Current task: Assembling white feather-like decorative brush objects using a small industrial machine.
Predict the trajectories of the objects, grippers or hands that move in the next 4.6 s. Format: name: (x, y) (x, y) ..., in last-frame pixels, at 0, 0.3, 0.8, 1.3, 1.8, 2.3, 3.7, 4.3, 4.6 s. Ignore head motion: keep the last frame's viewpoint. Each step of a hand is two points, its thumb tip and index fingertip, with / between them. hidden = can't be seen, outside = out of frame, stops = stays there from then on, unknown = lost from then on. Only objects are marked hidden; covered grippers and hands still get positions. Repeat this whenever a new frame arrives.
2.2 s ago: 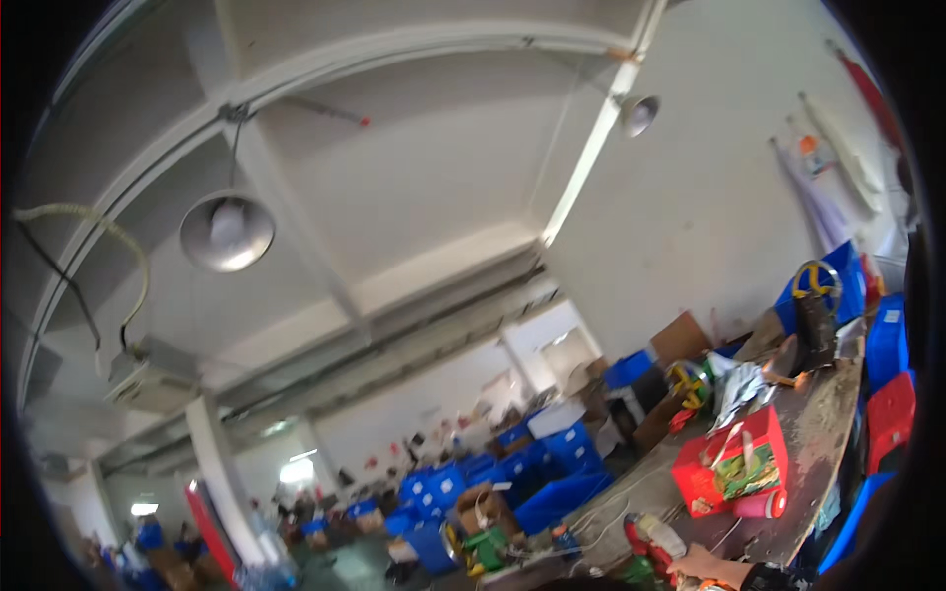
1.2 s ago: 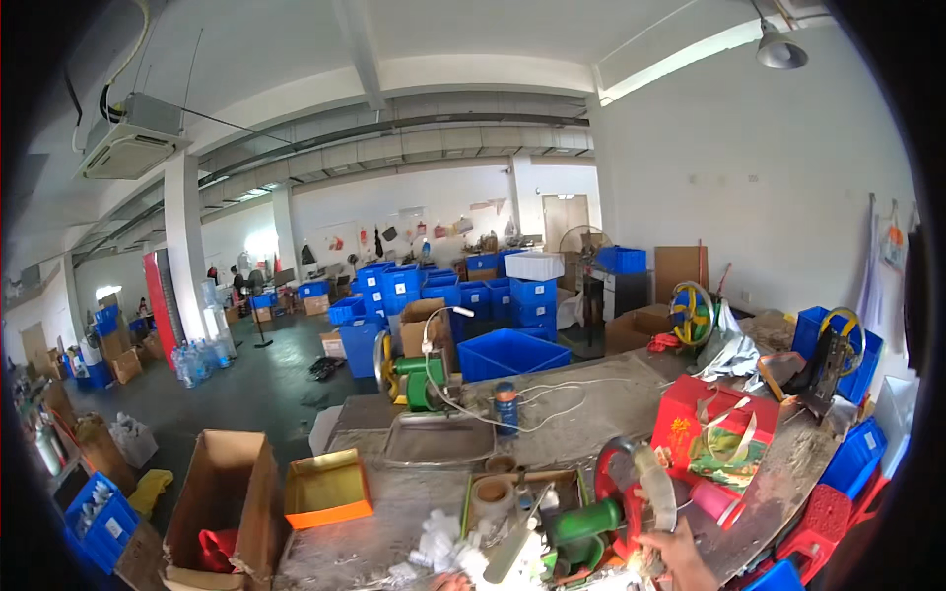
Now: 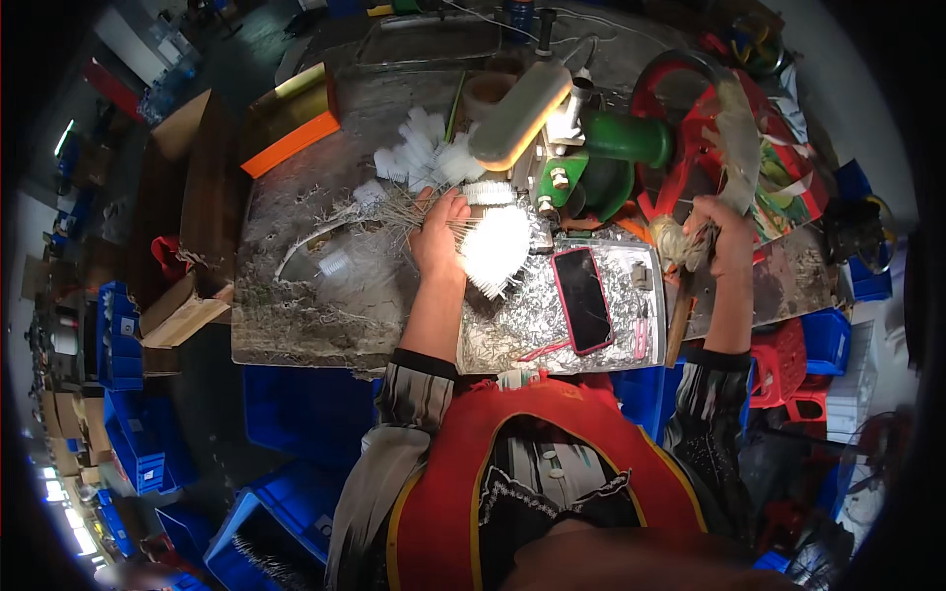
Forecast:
bunch of white wire-stemmed brushes: (488, 244) (491, 243) (484, 258) (481, 247) (486, 238) (481, 239) (479, 240) (475, 263) (476, 248)
left hand: (452, 194)/(435, 188) (455, 190)/(438, 185) (452, 210)/(453, 200) (448, 205)/(442, 195) (454, 199)/(449, 186) (446, 198)/(442, 185) (442, 202)/(428, 184) (450, 218)/(452, 218) (438, 209)/(441, 205)
right hand: (705, 195)/(704, 215) (677, 221)/(674, 225) (696, 207)/(694, 220) (692, 209)/(687, 218) (699, 208)/(697, 226) (666, 225)/(663, 234) (704, 197)/(703, 220) (692, 210)/(687, 220) (689, 212)/(685, 221)

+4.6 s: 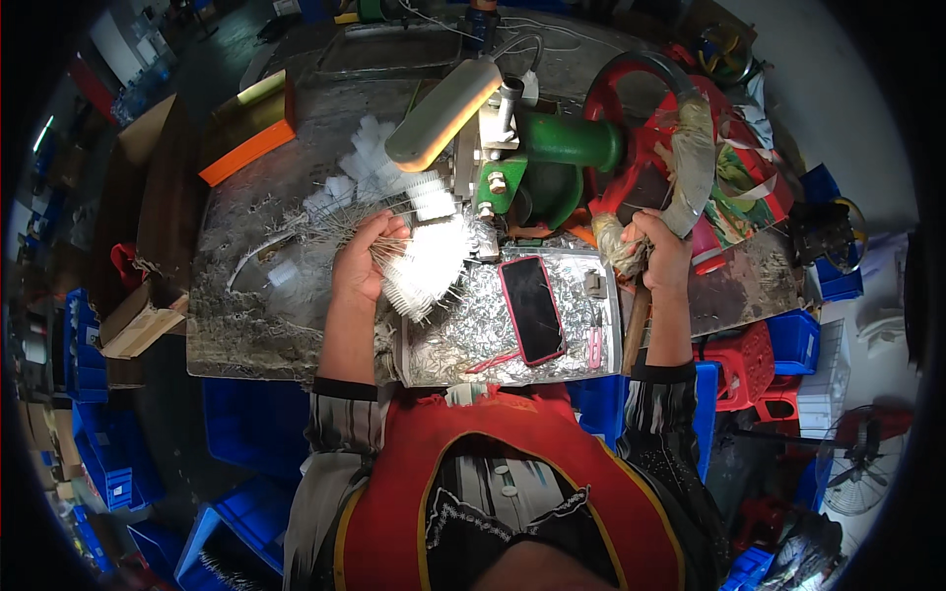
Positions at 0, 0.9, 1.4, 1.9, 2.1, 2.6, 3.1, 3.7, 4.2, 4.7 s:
bunch of white wire-stemmed brushes: (421, 257) (423, 257) (425, 258) (423, 251) (424, 249) (426, 267) (425, 246) (429, 242) (427, 239) (434, 254)
left hand: (383, 217)/(386, 213) (390, 211)/(392, 208) (398, 211)/(399, 200) (396, 202)/(395, 193) (398, 200)/(397, 191) (405, 231)/(407, 230) (392, 218)/(391, 198) (399, 209)/(397, 191) (396, 204)/(389, 190) (409, 227)/(410, 223)
right hand: (642, 213)/(637, 223) (656, 205)/(659, 231) (640, 220)/(638, 240) (656, 202)/(657, 223) (648, 213)/(644, 228) (644, 214)/(640, 226) (644, 215)/(640, 228) (628, 223)/(624, 239) (661, 196)/(659, 217) (647, 218)/(643, 233)

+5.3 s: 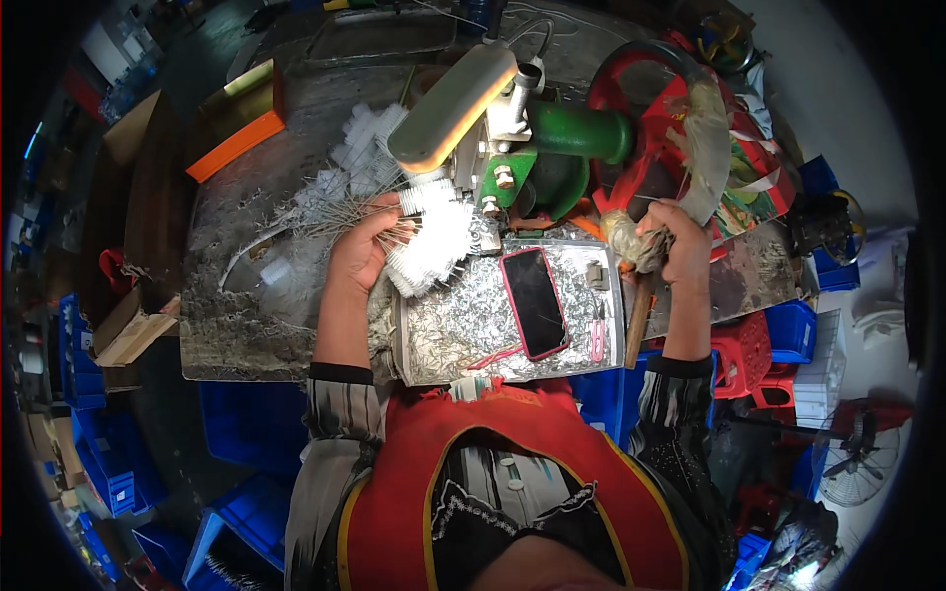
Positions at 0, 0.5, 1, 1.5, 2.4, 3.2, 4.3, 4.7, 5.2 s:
left hand: (391, 218)/(397, 201) (392, 211)/(396, 196) (395, 208)/(399, 195) (386, 212)/(386, 197) (397, 200)/(395, 187) (397, 197)/(397, 184) (393, 196)/(392, 182) (388, 190)/(384, 183) (406, 215)/(407, 201)
right hand: (659, 205)/(658, 222) (629, 223)/(625, 225) (660, 209)/(654, 215) (657, 203)/(656, 223) (634, 219)/(634, 239) (649, 211)/(642, 220) (644, 213)/(639, 224) (664, 196)/(659, 203) (654, 204)/(648, 215)

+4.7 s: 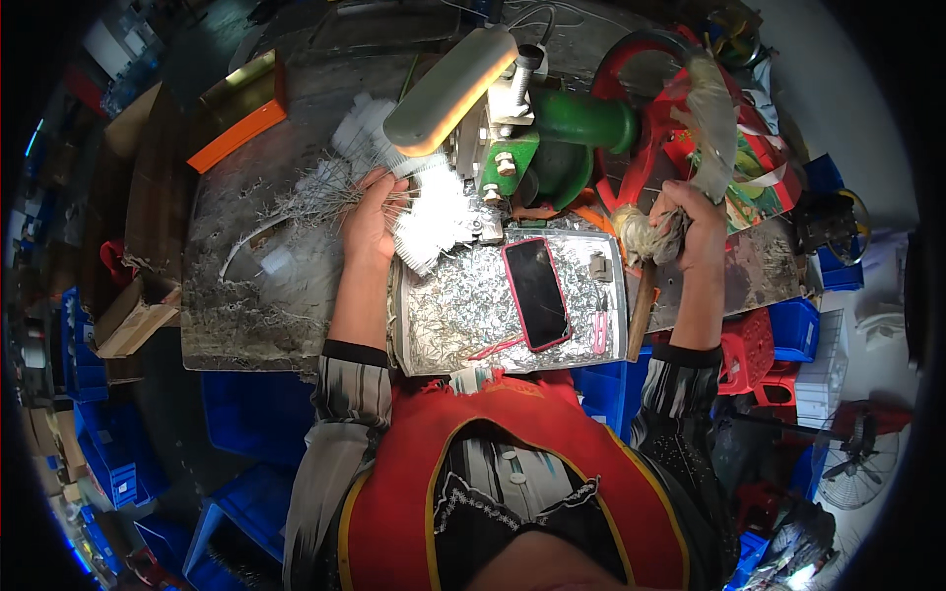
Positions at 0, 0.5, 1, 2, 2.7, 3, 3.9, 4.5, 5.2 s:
left hand: (391, 178)/(387, 170) (408, 202)/(410, 188) (397, 192)/(394, 174) (387, 181)/(378, 168) (386, 182)/(380, 170) (387, 177)/(380, 167) (391, 169)/(384, 164) (404, 181)/(405, 180) (404, 185)/(404, 181)
right hand: (670, 187)/(665, 194) (661, 195)/(655, 206) (661, 197)/(657, 204) (673, 183)/(670, 191) (662, 194)/(659, 212) (668, 189)/(664, 204) (672, 188)/(670, 203) (644, 210)/(642, 221) (645, 204)/(645, 209)

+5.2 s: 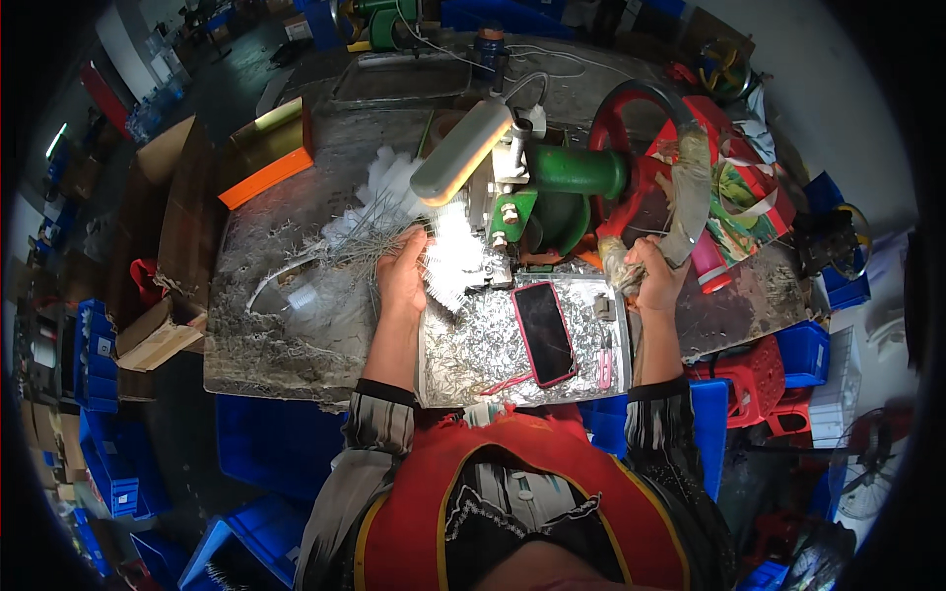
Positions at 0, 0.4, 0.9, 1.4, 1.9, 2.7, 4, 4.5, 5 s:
right hand: (639, 244)/(639, 249) (649, 233)/(649, 236) (651, 235)/(652, 234) (640, 243)/(636, 254) (660, 221)/(658, 231) (662, 217)/(661, 230) (635, 251)/(632, 261) (662, 220)/(660, 237) (639, 247)/(634, 256)

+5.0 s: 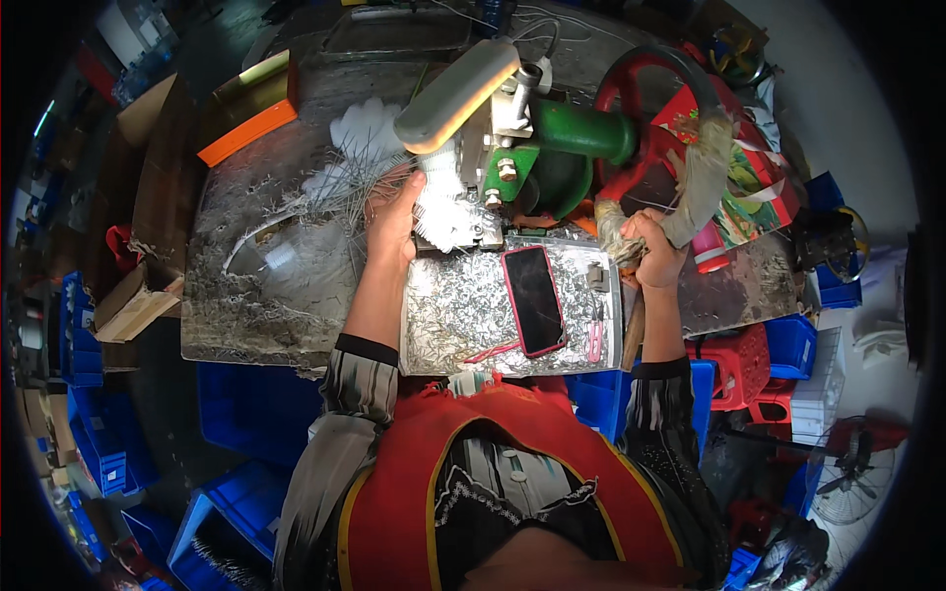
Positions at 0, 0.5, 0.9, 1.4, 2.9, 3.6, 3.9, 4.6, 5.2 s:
bunch of white wire-stemmed brushes: (440, 202) (436, 206) (442, 198) (450, 197) (442, 192) (443, 183) (444, 184) (433, 177) (410, 177)
left hand: (418, 175)/(412, 167) (419, 180)/(409, 167) (423, 175)/(411, 162) (434, 163)/(428, 154) (425, 166)/(418, 164) (428, 146)/(411, 142) (427, 149)/(409, 143) (398, 152)/(400, 160) (375, 178)/(379, 179)
right hand: (643, 218)/(637, 227) (661, 199)/(657, 213) (651, 215)/(647, 231) (667, 200)/(666, 221) (646, 216)/(643, 223) (673, 193)/(671, 207) (669, 199)/(665, 210) (672, 192)/(670, 200) (630, 218)/(625, 225)

